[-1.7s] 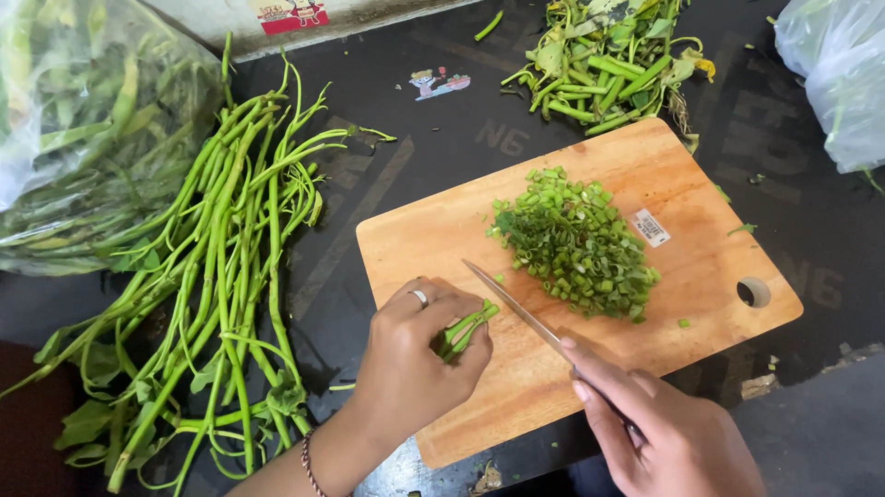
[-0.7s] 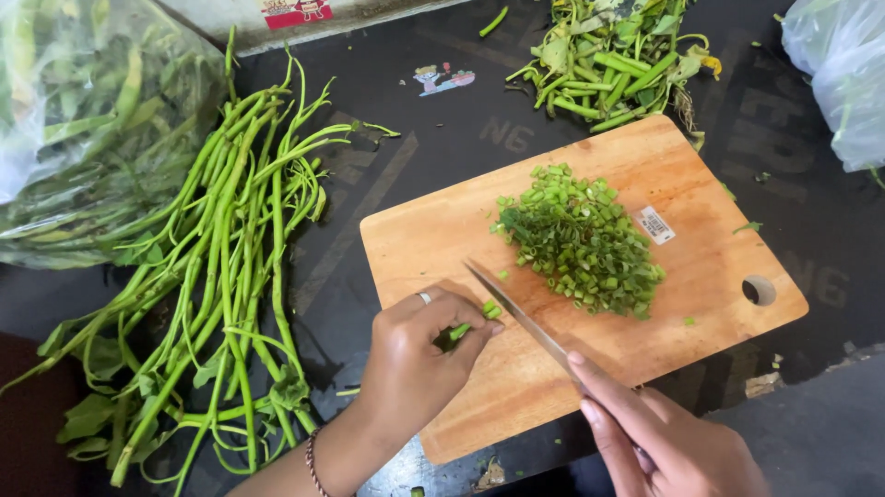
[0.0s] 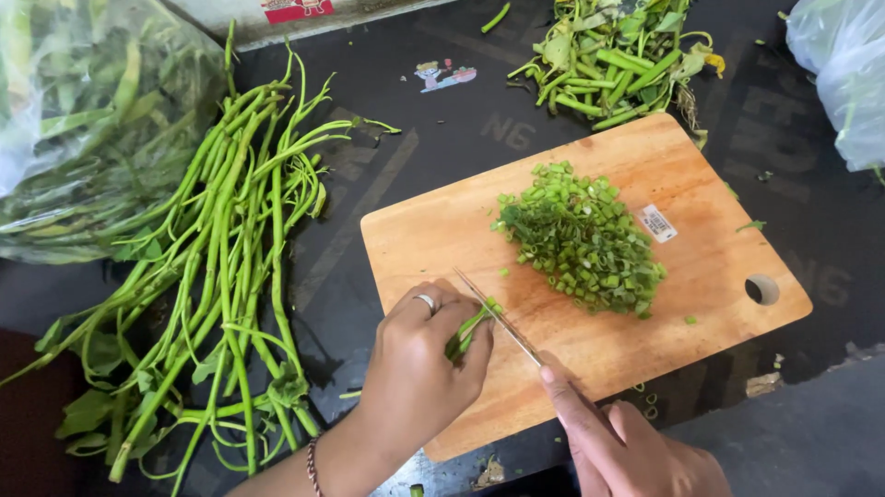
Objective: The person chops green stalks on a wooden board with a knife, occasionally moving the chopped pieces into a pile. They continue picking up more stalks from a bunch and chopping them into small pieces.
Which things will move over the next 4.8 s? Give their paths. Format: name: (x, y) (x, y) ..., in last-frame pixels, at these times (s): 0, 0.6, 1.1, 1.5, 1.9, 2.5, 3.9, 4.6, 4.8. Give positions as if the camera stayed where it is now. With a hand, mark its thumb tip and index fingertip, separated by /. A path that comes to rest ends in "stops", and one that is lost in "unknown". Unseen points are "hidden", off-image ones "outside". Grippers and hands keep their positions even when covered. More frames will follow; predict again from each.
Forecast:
kitchen knife: (523, 345) (502, 309) (474, 287) (523, 330) (536, 309) (527, 329) (476, 277) (517, 324) (516, 330)
small handful of green stalks: (466, 333) (466, 337) (463, 341) (460, 332) (463, 330) (461, 340) (468, 351) stops
left hand: (485, 326)/(478, 316) (485, 328)/(482, 320) (482, 336)/(476, 328) (482, 325)/(474, 323) (492, 324)/(481, 315) (485, 332)/(483, 321) (490, 345)/(487, 341) (489, 334)/(481, 339) (486, 335)/(479, 339)
right hand: (589, 437)/(558, 376) (552, 398)/(525, 325) (514, 359)/(492, 297) (572, 407)/(548, 343) (585, 386)/(570, 329) (572, 407)/(558, 348) (520, 348)/(500, 291) (564, 397)/(543, 336) (568, 405)/(544, 345)

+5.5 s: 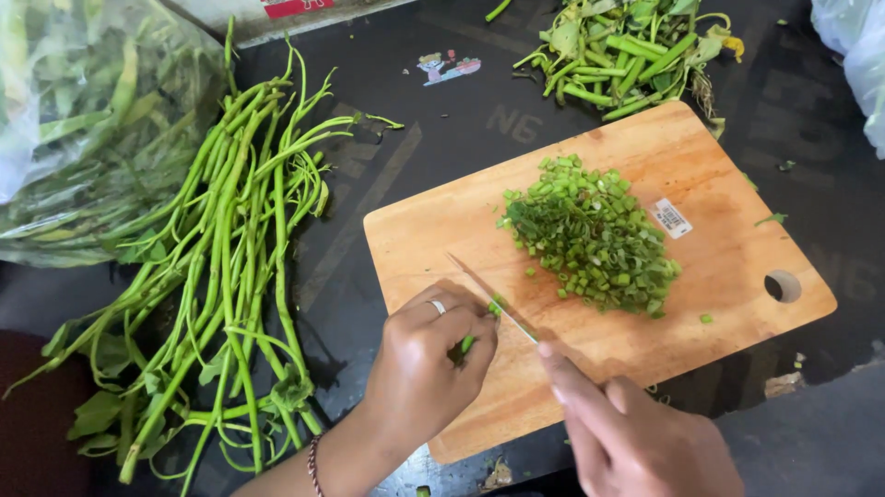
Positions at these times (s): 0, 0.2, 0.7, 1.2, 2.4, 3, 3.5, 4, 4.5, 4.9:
kitchen knife: (519, 324) (496, 309) (477, 292) (539, 314) (514, 333) (483, 300) (531, 346) (559, 299) (532, 333) (535, 332)
small handful of green stalks: (466, 344) (463, 347) (468, 350) (463, 333) (466, 335) (466, 336) (451, 322) (468, 331) (470, 326) (473, 324)
left hand: (492, 327)/(477, 335) (490, 327)/(479, 337) (490, 336)/(480, 338) (494, 326)/(488, 323) (484, 330)/(480, 320) (486, 331)/(480, 326) (470, 315)/(466, 304) (484, 337)/(483, 313) stops
right hand: (566, 405)/(547, 347) (554, 402)/(530, 339) (530, 372)/(494, 305) (591, 389)/(577, 333) (562, 415)/(541, 355) (528, 370)/(503, 312) (585, 426)/(562, 367) (606, 380)/(598, 328) (585, 404)/(565, 350) (588, 408)/(569, 350)

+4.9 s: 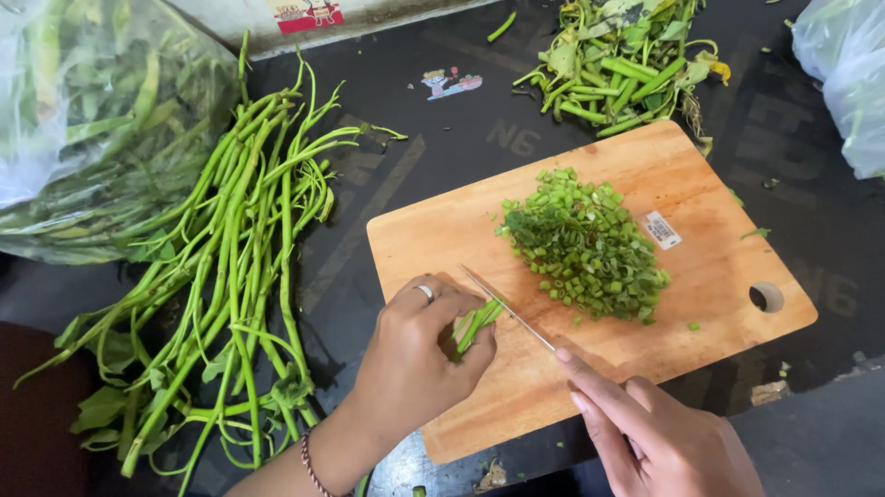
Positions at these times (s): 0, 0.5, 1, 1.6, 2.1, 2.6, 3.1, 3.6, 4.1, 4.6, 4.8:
kitchen knife: (535, 334) (518, 321) (489, 294) (534, 342) (528, 316) (519, 334) (495, 314) (480, 297) (469, 288) (529, 341) (561, 321)
right hand: (586, 410)/(568, 352) (571, 409)/(551, 347) (539, 376)/(509, 310) (589, 420)/(560, 360) (571, 388)/(562, 336) (566, 411)/(548, 356) (548, 396)/(518, 332) (527, 370)/(499, 308) (516, 363)/(487, 300) (580, 415)/(558, 355) (601, 399)/(585, 350)

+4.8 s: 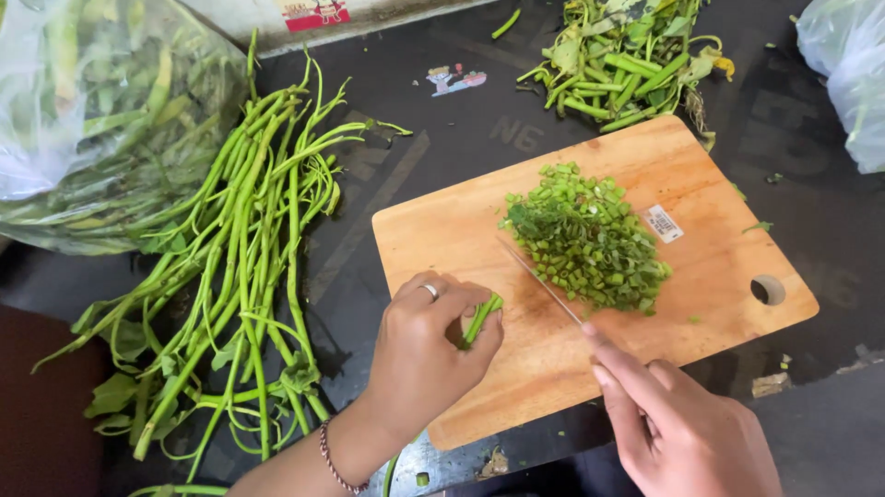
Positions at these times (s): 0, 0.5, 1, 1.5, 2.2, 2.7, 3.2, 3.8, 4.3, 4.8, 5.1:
kitchen knife: (567, 309) (540, 330) (513, 306) (481, 282) (544, 309) (532, 329) (496, 296) (468, 272) (544, 293) (531, 329) (530, 327)
small handful of green stalks: (478, 320) (470, 320) (469, 330) stops
left hand: (494, 316)/(485, 302) (500, 315)/(484, 310) (493, 324)/(492, 317) (492, 327)/(487, 323) (503, 322)/(491, 323) (498, 325)/(492, 320) (491, 327)/(490, 321) (489, 332)/(484, 329) (493, 320)/(488, 320) (498, 322)/(488, 322) (494, 321)/(491, 316)
right hand: (606, 387)/(590, 338) (588, 405)/(569, 347) (558, 389)/(538, 329) (531, 357)/(500, 294) (589, 382)/(576, 330) (575, 401)/(559, 342) (543, 374)/(514, 307) (511, 345)/(490, 280) (585, 365)/(568, 311) (580, 400)/(562, 343) (577, 401)/(561, 343)

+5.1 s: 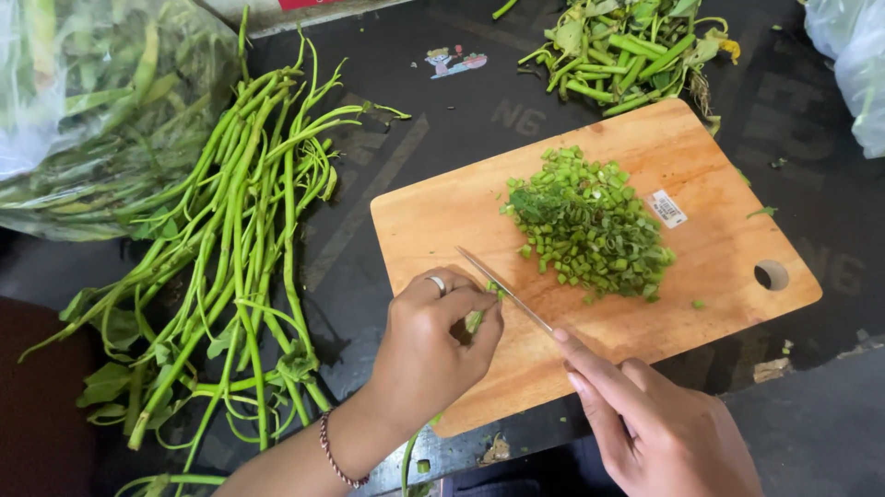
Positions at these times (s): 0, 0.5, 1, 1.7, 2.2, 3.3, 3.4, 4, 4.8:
kitchen knife: (532, 315) (536, 317) (528, 306) (501, 285) (465, 262) (537, 298) (544, 294) (542, 305) (527, 310)
left hand: (496, 308)/(493, 303) (494, 315)/(496, 306) (496, 317)/(494, 305) (492, 318)/(491, 308) (488, 317)/(485, 311) (497, 307)/(491, 300) (495, 310)/(489, 303) (492, 307)/(475, 295) (495, 310)/(487, 307)
right hand: (579, 389)/(564, 330) (589, 389)/(576, 336) (572, 378)/(558, 320) (548, 354)/(521, 290) (516, 329)/(488, 266) (572, 362)/(561, 309) (579, 360)/(567, 306) (578, 367)/(568, 312) (566, 377)/(552, 319)

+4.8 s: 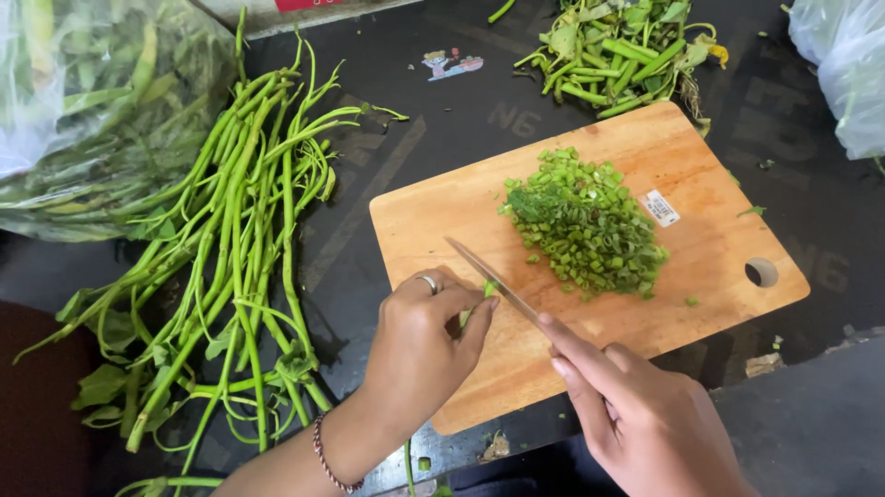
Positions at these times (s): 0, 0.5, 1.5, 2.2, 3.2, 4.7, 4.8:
kitchen knife: (523, 305) (523, 307) (506, 301) (494, 276) (567, 313) (548, 288) (554, 308)
small handful of green stalks: (467, 315) (469, 320) (468, 321) (465, 330) (515, 308) stops
left hand: (491, 306)/(483, 303) (485, 311)/(482, 306) (485, 310)/(480, 307) (482, 312)/(483, 302) (516, 322)/(512, 315) stops
right hand: (561, 371)/(547, 314) (564, 382)/(545, 319) (570, 383)/(530, 316) (559, 361)/(523, 289) (614, 384)/(607, 326) (591, 363)/(575, 306) (600, 374)/(584, 319)

